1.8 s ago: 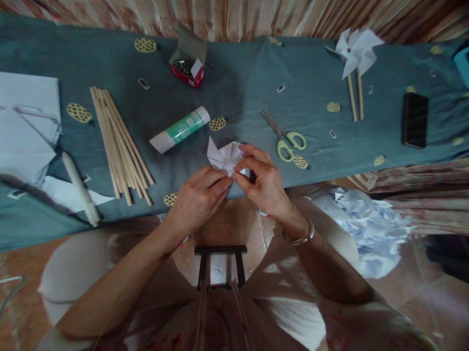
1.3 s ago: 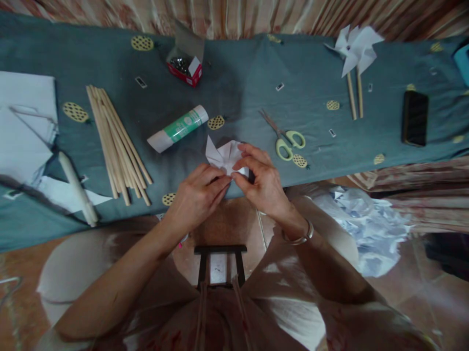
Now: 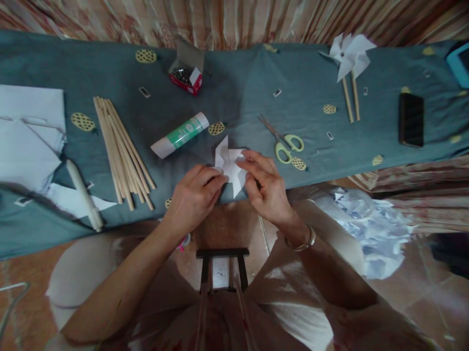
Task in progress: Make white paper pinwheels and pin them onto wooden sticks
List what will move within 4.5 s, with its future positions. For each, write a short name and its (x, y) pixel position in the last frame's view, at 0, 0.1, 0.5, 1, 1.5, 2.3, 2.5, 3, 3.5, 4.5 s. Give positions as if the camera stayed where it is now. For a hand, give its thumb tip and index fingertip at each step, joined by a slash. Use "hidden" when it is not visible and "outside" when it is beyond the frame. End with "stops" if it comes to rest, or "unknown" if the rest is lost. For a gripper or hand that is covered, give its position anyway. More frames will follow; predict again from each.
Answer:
left hand: (222, 185)/(228, 181) (216, 180)/(221, 176) (232, 188)/(233, 182) (227, 188)/(230, 185) (233, 193)/(235, 185) (231, 194)/(236, 188) stops
right hand: (249, 177)/(233, 166) (254, 172)/(241, 159) (250, 174)/(239, 167) (253, 181)/(243, 173) (241, 180)/(238, 181) (247, 176)/(240, 176) (244, 177)/(239, 176) (238, 177)/(235, 177) (236, 177)/(232, 175) (234, 179)/(225, 176)

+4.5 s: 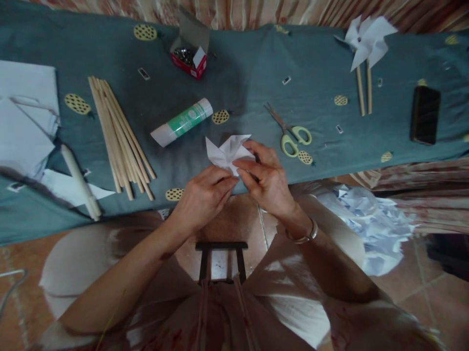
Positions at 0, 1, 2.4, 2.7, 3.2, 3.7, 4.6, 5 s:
white paper pinwheel: (229, 157) (229, 154) (226, 150) (229, 153) (231, 152) (221, 145) (213, 153) (212, 151)
left hand: (233, 186)/(238, 183) (233, 185)/(237, 182) (231, 181)/(236, 183) (232, 182)/(237, 181) (218, 166)/(217, 154) (222, 162)/(216, 145) (222, 161)/(211, 153) (220, 158)/(211, 155)
right hand: (238, 170)/(228, 167) (244, 171)/(227, 164) (237, 171)/(222, 161) (250, 165)/(238, 144) (244, 153)/(251, 125) (241, 150)/(247, 114) (215, 160)/(224, 127) (213, 160)/(224, 126)

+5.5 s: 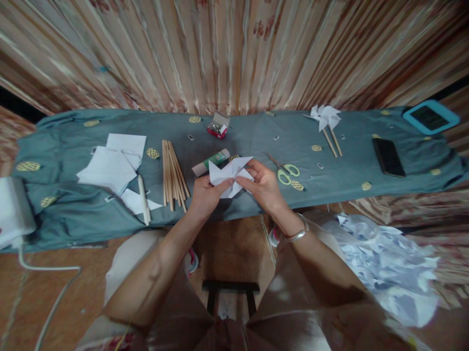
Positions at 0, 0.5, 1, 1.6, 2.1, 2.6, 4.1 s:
white paper pinwheel: (232, 176) (232, 175) (230, 172) (232, 172) (232, 174) (232, 172) (240, 171)
right hand: (232, 179)/(237, 163) (233, 176)/(238, 165) (231, 174)/(237, 164) (233, 176)/(239, 166) (233, 176)/(238, 167) (233, 173)/(238, 163) (217, 128)/(223, 130)

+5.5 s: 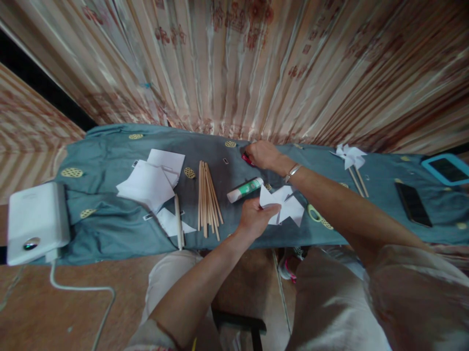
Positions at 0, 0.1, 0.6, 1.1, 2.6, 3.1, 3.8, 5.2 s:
white paper pinwheel: (282, 205) (282, 205) (281, 204) (280, 203) (273, 196) (283, 203) stops
metal thumbtack: hidden hidden hidden (257, 149) hidden (287, 210) stops
left hand: (281, 206)/(279, 207) (281, 206)/(279, 207) (281, 206)/(279, 207) (281, 205)/(279, 206) (278, 200)/(269, 194) (289, 208)/(281, 203) (289, 210)/(281, 207) (293, 213)/(281, 206)
right hand: (248, 154)/(249, 158) (248, 155)/(250, 157) (255, 153)/(253, 156) (258, 150)/(257, 154) (291, 210)/(287, 214) (289, 214)/(287, 214) stops

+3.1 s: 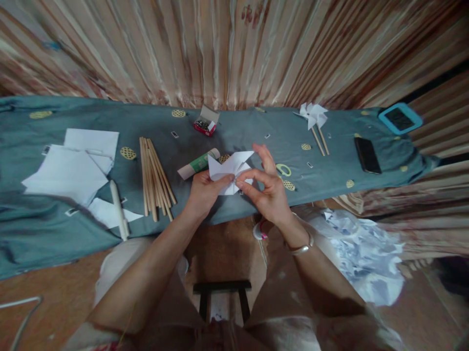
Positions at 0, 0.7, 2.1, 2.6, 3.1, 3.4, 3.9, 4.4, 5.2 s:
right hand: (237, 183)/(237, 183) (238, 181)/(238, 182) (237, 181)/(238, 182) (237, 179)/(250, 156) (238, 179)/(246, 160) (237, 177)/(244, 162) (234, 178)/(243, 162) (234, 177)/(240, 163) (234, 176)/(240, 165)

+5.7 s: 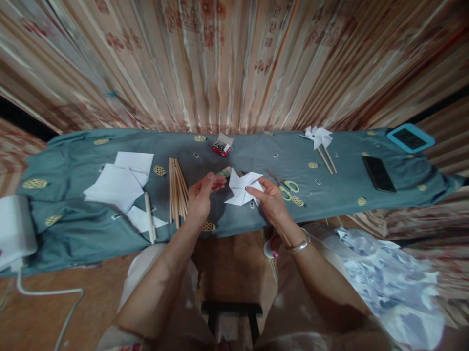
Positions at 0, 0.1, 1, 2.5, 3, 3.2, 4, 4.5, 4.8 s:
white paper pinwheel: (243, 187) (243, 187) (243, 185) (248, 186) (254, 209) (250, 232) (242, 222) stops
wooden stick: hidden hidden hidden (179, 190) (223, 224) (234, 242) (239, 234) (239, 239) (239, 239)
left hand: (215, 172)/(224, 180) (212, 172)/(216, 175) (185, 185)/(182, 186) (188, 177)/(187, 177) (228, 219)/(224, 219) (239, 237)/(236, 237) (239, 233)/(241, 238) stops
right hand: (246, 188)/(249, 180) (245, 188)/(249, 180) (244, 185)/(248, 177) (252, 187)/(253, 179) (257, 211)/(260, 205) (254, 234)/(251, 227) (251, 220)/(245, 221) (251, 217)/(245, 216) (251, 216)/(245, 216)

